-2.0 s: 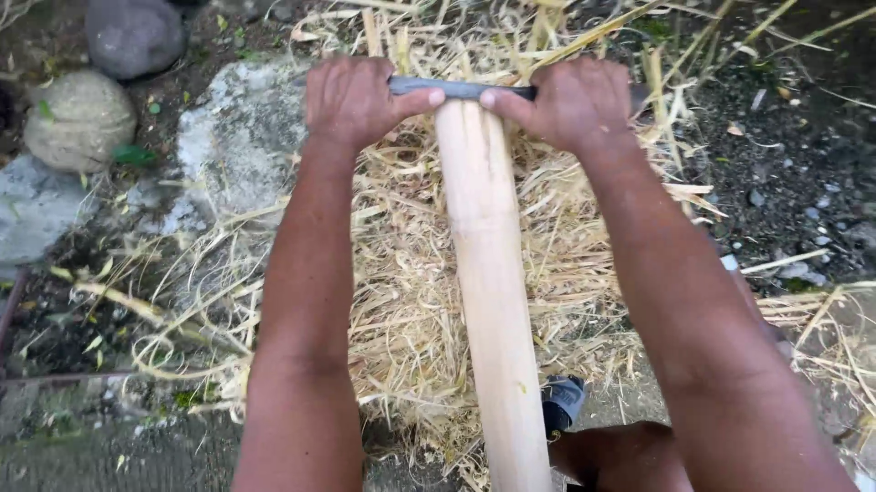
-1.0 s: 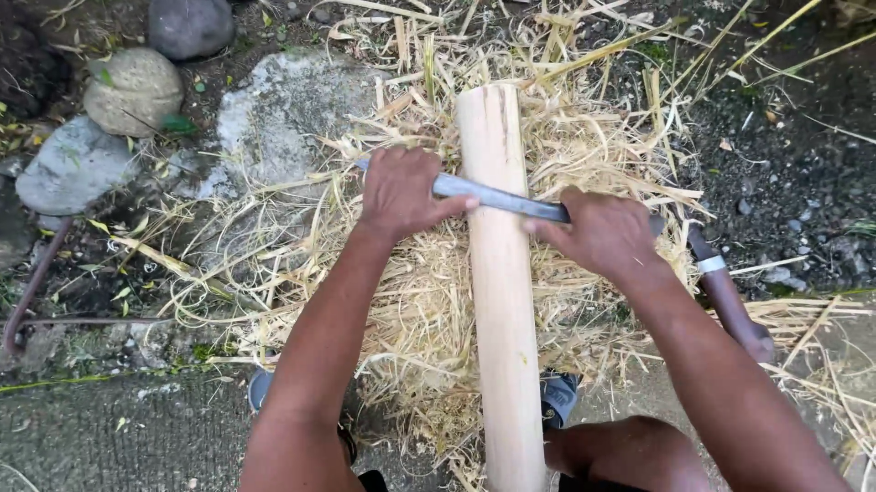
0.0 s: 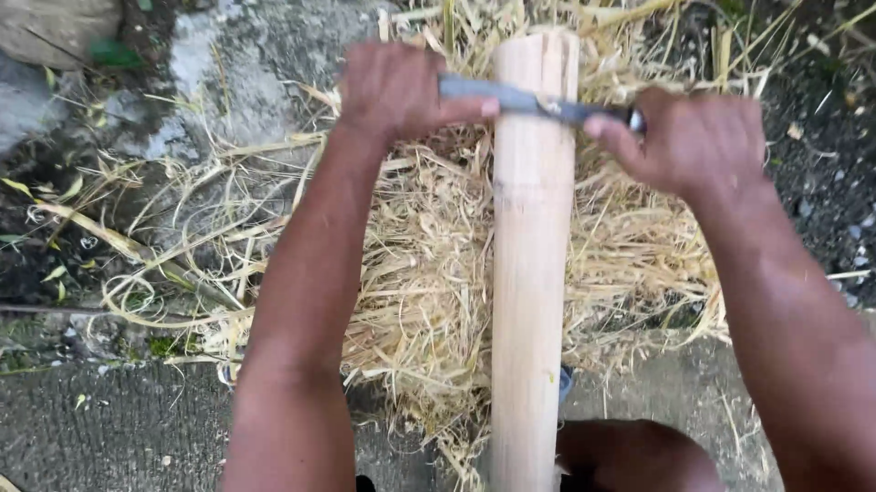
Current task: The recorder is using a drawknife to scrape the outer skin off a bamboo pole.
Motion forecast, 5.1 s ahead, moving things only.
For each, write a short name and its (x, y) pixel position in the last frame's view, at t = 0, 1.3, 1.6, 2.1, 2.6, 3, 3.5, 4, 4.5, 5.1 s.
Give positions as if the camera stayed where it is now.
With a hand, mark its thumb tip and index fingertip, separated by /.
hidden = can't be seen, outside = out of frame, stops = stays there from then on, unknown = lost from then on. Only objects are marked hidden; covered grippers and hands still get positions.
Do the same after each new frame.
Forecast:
machete with a dark handle: (528, 104) (514, 174) (520, 177) (526, 146) (532, 142) (537, 144) (510, 199) (509, 182) (511, 135) (535, 35)
left hand: (485, 126)/(417, 110) (479, 178)/(427, 161) (486, 179)/(428, 171) (491, 145)/(435, 146) (497, 146)/(435, 132) (503, 145)/(447, 130) (474, 202)/(416, 194) (474, 184)/(413, 177) (475, 159)/(416, 143) (495, 58)/(435, 52)
right hand: (591, 143)/(655, 152) (569, 195)/(632, 209) (579, 191)/(638, 212) (598, 177)/(657, 189) (607, 175)/(666, 195) (612, 181)/(681, 197) (567, 229)/(627, 246) (568, 203)/(624, 222) (568, 156)/(638, 174) (592, 54)/(652, 64)

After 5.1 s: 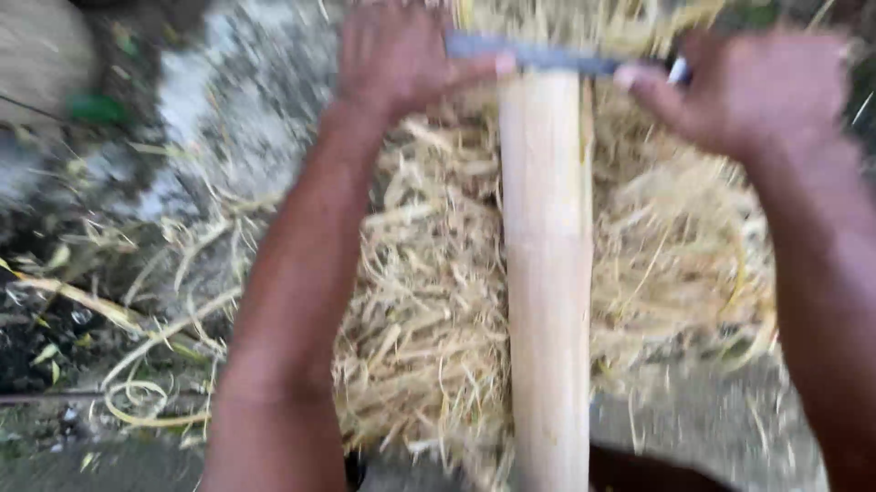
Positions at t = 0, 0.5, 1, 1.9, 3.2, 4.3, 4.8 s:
machete with a dark handle: (547, 57) (547, 231) (537, 158) (549, 203) (526, 281) (560, 214) (524, 200)
left hand: (503, 91)/(430, 78) (498, 224)/(423, 195) (495, 202)/(428, 186) (533, 206)/(451, 184) (501, 293)/(421, 270) (526, 230)/(446, 210) (487, 213)/(407, 192)
right hand: (618, 81)/(686, 82) (622, 262)/(698, 267) (621, 228)/(695, 236) (621, 207)/(676, 211) (600, 311)/(659, 320) (650, 251)/(721, 262) (593, 230)/(658, 240)

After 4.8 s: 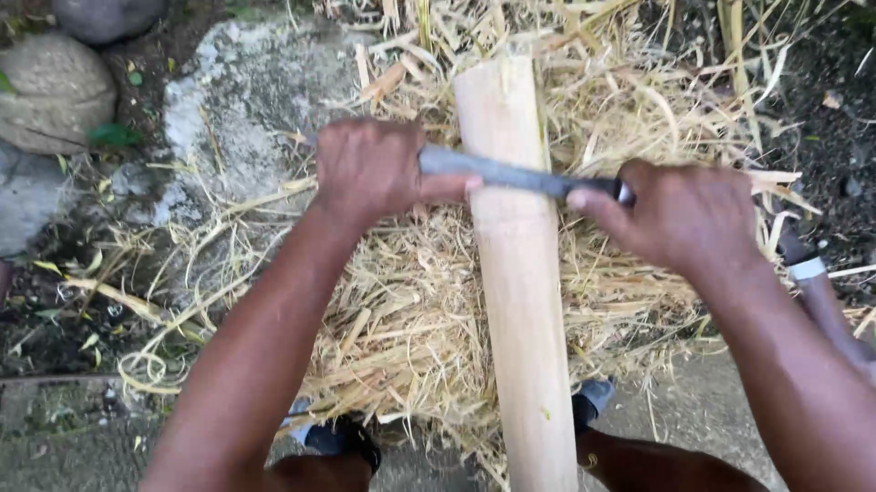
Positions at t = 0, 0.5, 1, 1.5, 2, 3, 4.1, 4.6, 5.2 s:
machete with a dark handle: (509, 175) (500, 208) (473, 130) (504, 90) (500, 96) (504, 76) (510, 98) (511, 171) (500, 78)
left hand: (472, 186)/(401, 174) (472, 224)/(397, 208) (447, 158)/(370, 134) (471, 101)/(404, 90) (466, 119)/(399, 109) (478, 93)/(405, 78) (475, 110)/(405, 109) (477, 184)/(407, 171) (473, 92)/(396, 78)
right hand: (575, 200)/(641, 211) (569, 229)/(626, 237) (532, 160)/(592, 179) (571, 114)/(645, 137) (563, 124)/(634, 147) (580, 95)/(647, 100) (581, 122)/(648, 130) (579, 205)/(635, 208) (563, 95)/(618, 101)

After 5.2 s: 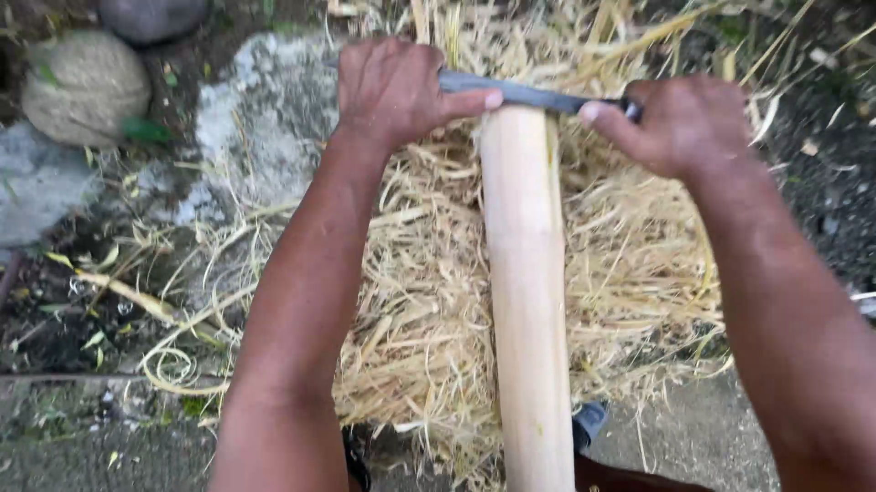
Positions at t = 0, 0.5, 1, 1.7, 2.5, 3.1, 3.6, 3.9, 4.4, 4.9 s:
machete with a dark handle: (528, 96) (538, 214) (541, 184) (524, 223) (515, 120) (522, 177) (514, 202) (515, 206) (519, 268) (516, 91)
left hand: (503, 108)/(426, 91) (503, 221)/(442, 204) (512, 201)/(445, 192) (501, 228)/(437, 217) (491, 139)/(425, 119) (492, 203)/(434, 192) (488, 225)/(428, 206) (487, 219)/(426, 210) (492, 285)/(436, 266) (492, 115)/(424, 65)
right hand: (589, 115)/(639, 123) (611, 238)/(677, 247) (606, 208)/(669, 221) (588, 244)/(656, 260) (583, 145)/(651, 149) (588, 214)/(662, 227) (580, 233)/(653, 241) (582, 230)/(647, 235) (573, 291)/(630, 295) (571, 118)/(638, 111)

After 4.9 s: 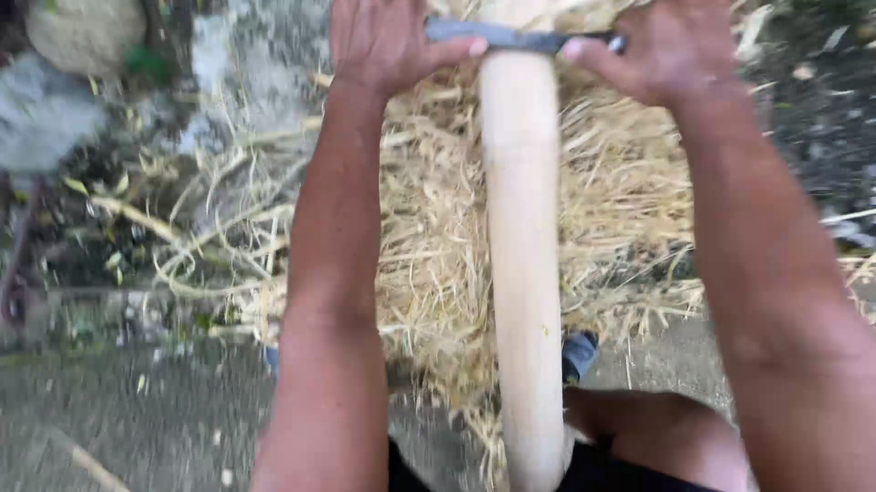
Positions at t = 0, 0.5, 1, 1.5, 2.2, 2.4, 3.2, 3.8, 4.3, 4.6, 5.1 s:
machete with a dark handle: (509, 38) (501, 86) (504, 162) (515, 149) (508, 25) (495, 30) (494, 192) (509, 190) (510, 191) (519, 185) (543, 191)
pale bamboo pole: (524, 254) (524, 254) (524, 254) (524, 254) (524, 254) (524, 254) (507, 291) (516, 291) (515, 289) (526, 284) (526, 284)
left hand: (486, 57)/(425, 17) (482, 100)/(419, 84) (479, 184)/(419, 169) (491, 162)/(435, 153) (484, 47)/(421, 6) (475, 49)/(404, 36) (534, 127)/(454, 93) (548, 126)/(465, 48) (539, 126)/(466, 44) (549, 118)/(512, 26) (567, 113)/(546, 34)
right hand: (560, 61)/(626, 58) (561, 101)/(620, 93) (552, 177)/(606, 187) (568, 164)/(621, 183) (576, 41)/(630, 55) (553, 55)/(612, 54) (546, 229)/(579, 242) (567, 241)/(603, 254) (580, 269)/(608, 259) (569, 261)/(591, 262) (575, 252)/(594, 247)

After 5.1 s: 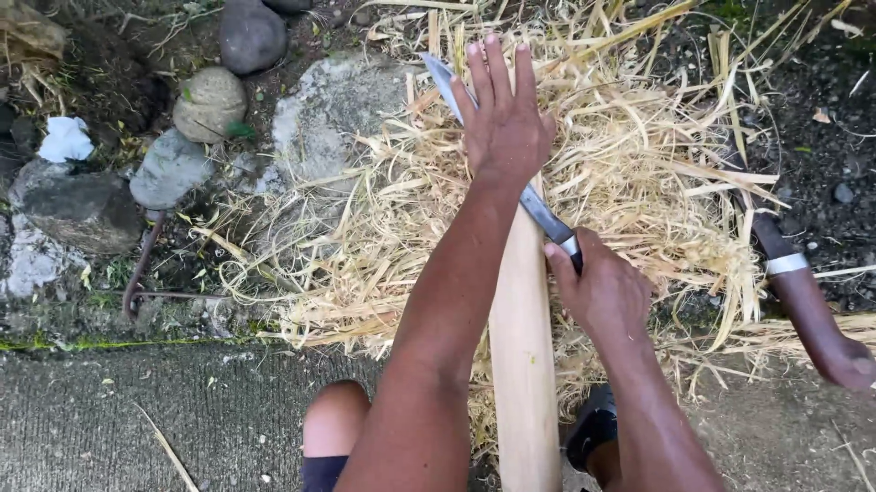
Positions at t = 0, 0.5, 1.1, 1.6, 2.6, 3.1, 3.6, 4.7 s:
machete with a dark handle: (520, 189) (517, 185) (519, 185) (520, 188) (471, 169) (468, 158) (497, 155) (503, 148)
pale bamboo pole: (520, 282) (520, 282) (520, 282) (520, 282) (499, 268) (498, 256) (505, 260) (510, 267)
left hand: (546, 114)/(517, 41) (530, 109)/(513, 40) (531, 113)/(513, 42) (532, 109)/(512, 45) (515, 274)/(459, 213) (518, 269)/(458, 209) (524, 257)/(474, 201) (521, 260)/(478, 211)
right hand: (547, 246)/(574, 244) (545, 244)/(574, 247) (546, 243)/(574, 244) (547, 245)/(574, 242) (534, 239)/(551, 213) (531, 230)/(559, 214) (537, 238)/(562, 231) (541, 234)/(565, 230)

